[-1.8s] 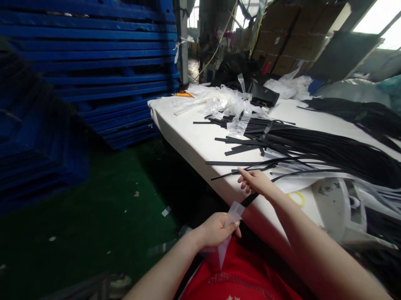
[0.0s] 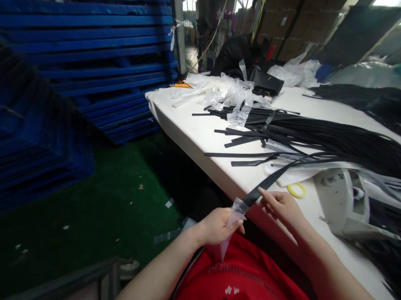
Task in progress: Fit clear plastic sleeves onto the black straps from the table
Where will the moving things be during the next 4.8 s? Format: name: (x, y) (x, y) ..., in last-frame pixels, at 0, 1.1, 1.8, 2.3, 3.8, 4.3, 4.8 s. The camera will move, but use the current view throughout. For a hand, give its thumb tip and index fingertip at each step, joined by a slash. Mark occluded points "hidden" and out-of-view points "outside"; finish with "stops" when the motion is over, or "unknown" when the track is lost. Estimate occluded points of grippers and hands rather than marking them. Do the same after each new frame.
bunch of black straps: (260, 189) (259, 188) (263, 202) (266, 192) (271, 184) (268, 161) (270, 166)
bunch of clear plastic sleeves: (232, 220) (237, 217) (232, 231) (232, 232) (229, 201) (220, 186) (210, 208)
left hand: (246, 221)/(245, 236) (248, 219)/(247, 233) (253, 232)/(249, 243) (256, 219)/(254, 235) (257, 200)/(254, 187) (198, 214)/(195, 213) (170, 202)/(163, 202)
right hand: (259, 189)/(261, 208) (260, 158)/(259, 160) (283, 195)/(289, 190) (259, 212)/(261, 208) (253, 177)/(250, 185) (258, 148)/(252, 160) (257, 157)/(250, 171)

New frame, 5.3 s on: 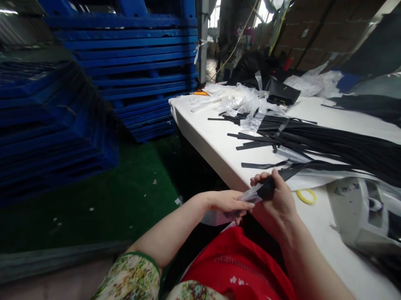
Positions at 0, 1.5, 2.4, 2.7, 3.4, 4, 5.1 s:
bunch of black straps: (279, 178) (252, 167) (236, 132) (254, 136) (259, 136) (275, 135) (306, 121)
bunch of clear plastic sleeves: (241, 203) (205, 202) (200, 178) (206, 180) (222, 178) (230, 182) (252, 176)
left hand: (259, 206)/(249, 214) (229, 186)/(229, 199) (234, 140)/(232, 160) (241, 146)/(239, 166) (262, 132)/(257, 157) (266, 143)/(259, 167) (291, 132)/(276, 158)
right hand: (271, 169)/(265, 178) (279, 124)/(281, 125) (240, 97)/(236, 106) (274, 86)/(276, 90) (284, 73)/(274, 87) (311, 65)/(296, 83) (381, 4)/(332, 51)

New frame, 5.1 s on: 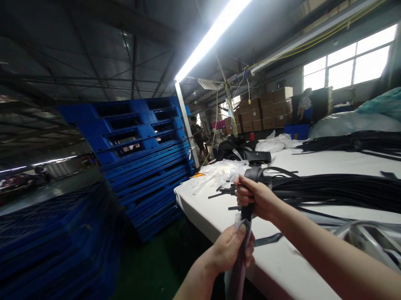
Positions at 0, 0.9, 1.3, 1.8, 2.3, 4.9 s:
bunch of black straps: (246, 216) (252, 190) (245, 185) (243, 182) (249, 186) hidden
bunch of clear plastic sleeves: (237, 267) (239, 244) (231, 243) (231, 245) (234, 253) hidden
left hand: (243, 224)/(252, 240) (245, 208)/(255, 222) (241, 190)/(251, 205) (240, 193)/(249, 206) (244, 200)/(256, 215) outside
right hand: (239, 176)/(237, 184) (247, 138)/(246, 147) (237, 139)/(233, 143) (245, 144)/(249, 143) (247, 133)/(246, 127) unknown

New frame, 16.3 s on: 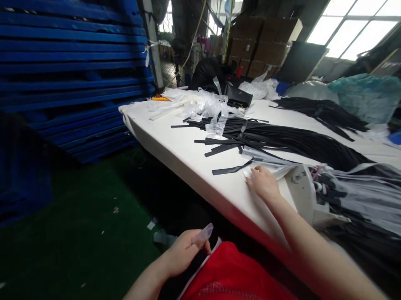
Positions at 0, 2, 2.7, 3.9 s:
clear plastic sleeve: (202, 236) hidden (202, 253) (205, 240)
clear plastic sleeve: (252, 173) (107, 284) (198, 231) (197, 221)
right hand: (249, 177)/(252, 174) (172, 249)/(173, 253) (202, 232)/(200, 234) (250, 174)/(250, 178)

